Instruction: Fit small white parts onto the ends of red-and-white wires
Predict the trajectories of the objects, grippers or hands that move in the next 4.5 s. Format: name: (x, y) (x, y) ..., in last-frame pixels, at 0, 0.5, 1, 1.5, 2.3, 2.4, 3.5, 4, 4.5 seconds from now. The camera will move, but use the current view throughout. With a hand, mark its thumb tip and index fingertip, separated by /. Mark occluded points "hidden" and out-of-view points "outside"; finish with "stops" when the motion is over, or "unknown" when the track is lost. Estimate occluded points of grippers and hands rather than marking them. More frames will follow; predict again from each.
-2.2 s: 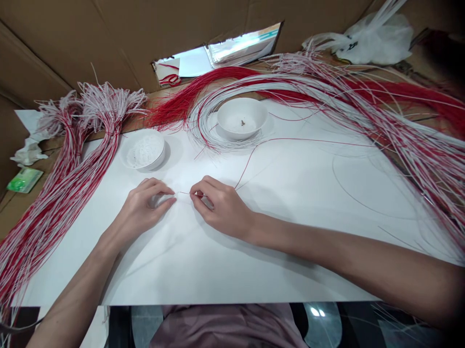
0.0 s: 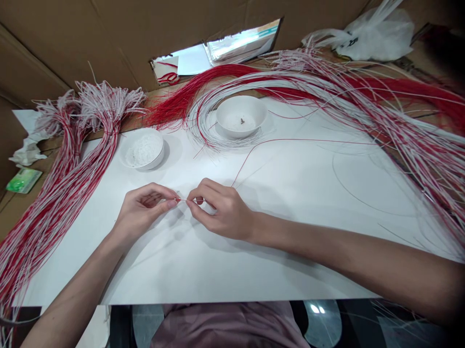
right hand: (194, 201)/(191, 206) (193, 202)/(190, 207) (192, 204)/(190, 207) (191, 205)/(186, 208) (188, 207)/(186, 204) (186, 208)/(185, 206) (194, 195)/(191, 197) (192, 198)/(190, 202) (191, 201)/(190, 205)

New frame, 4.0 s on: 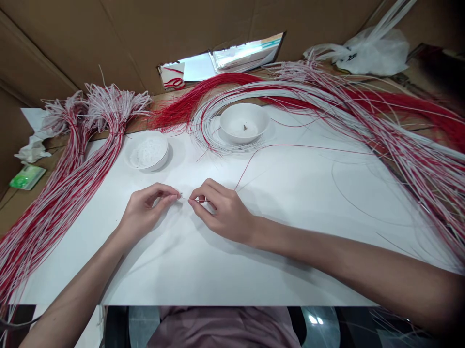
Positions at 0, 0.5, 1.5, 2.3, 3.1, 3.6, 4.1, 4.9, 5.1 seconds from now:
left hand: (176, 197)/(178, 195) (181, 202)/(180, 199) (182, 203)/(180, 201) (184, 204)/(180, 202) (184, 205)/(182, 203) (185, 205)/(185, 206) (178, 200)/(179, 202) (177, 194)/(182, 192) (176, 193)/(179, 192)

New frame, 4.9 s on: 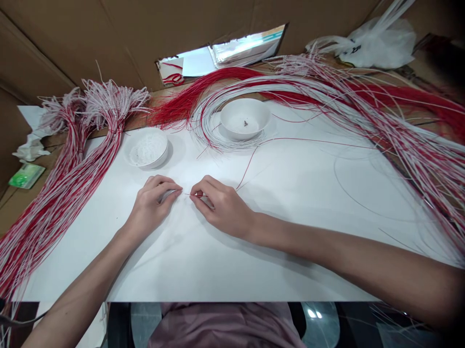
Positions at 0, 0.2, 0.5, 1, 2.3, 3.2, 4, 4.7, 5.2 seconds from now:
left hand: (178, 191)/(182, 189) (176, 191)/(180, 190) (183, 196)/(181, 194) (185, 198)/(182, 196) (185, 201)/(184, 195) (183, 203)/(184, 197) (180, 199)/(182, 194) (184, 199)/(189, 198) (180, 196)/(179, 193)

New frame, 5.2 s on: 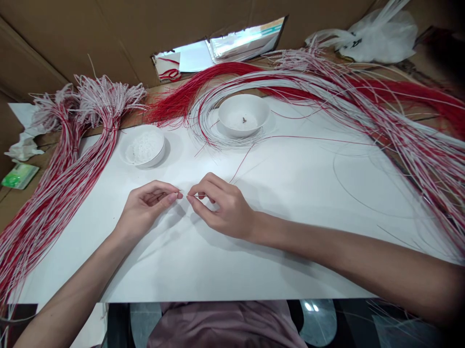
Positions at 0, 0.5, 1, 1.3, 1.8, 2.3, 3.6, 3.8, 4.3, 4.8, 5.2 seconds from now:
left hand: (178, 195)/(177, 192) (178, 196)/(177, 194) (181, 198)/(180, 195) (182, 198)/(181, 195) (181, 200)/(182, 196) (179, 198)/(184, 197) (169, 190)/(169, 192) (168, 189)/(169, 191) (171, 196)/(175, 196) (173, 191)/(180, 182) (176, 190)/(185, 187)
right hand: (194, 196)/(191, 201) (194, 198)/(190, 202) (192, 200)/(189, 203) (192, 200)/(189, 202) (192, 201)/(188, 203) (190, 197)/(188, 200) (202, 191)/(190, 190) (200, 192)/(190, 189) (196, 195)/(195, 199) (194, 192)/(191, 196) (194, 191)/(191, 195)

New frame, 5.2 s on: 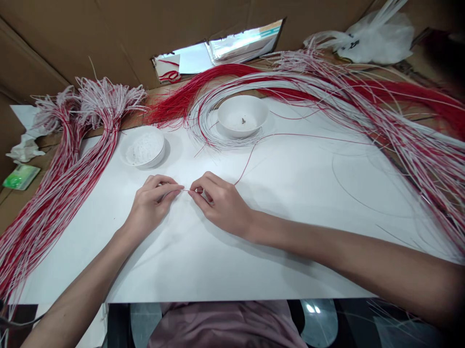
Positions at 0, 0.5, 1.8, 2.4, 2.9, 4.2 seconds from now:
left hand: (176, 191)/(185, 188) (179, 194)/(178, 191) (179, 197)/(179, 195) stops

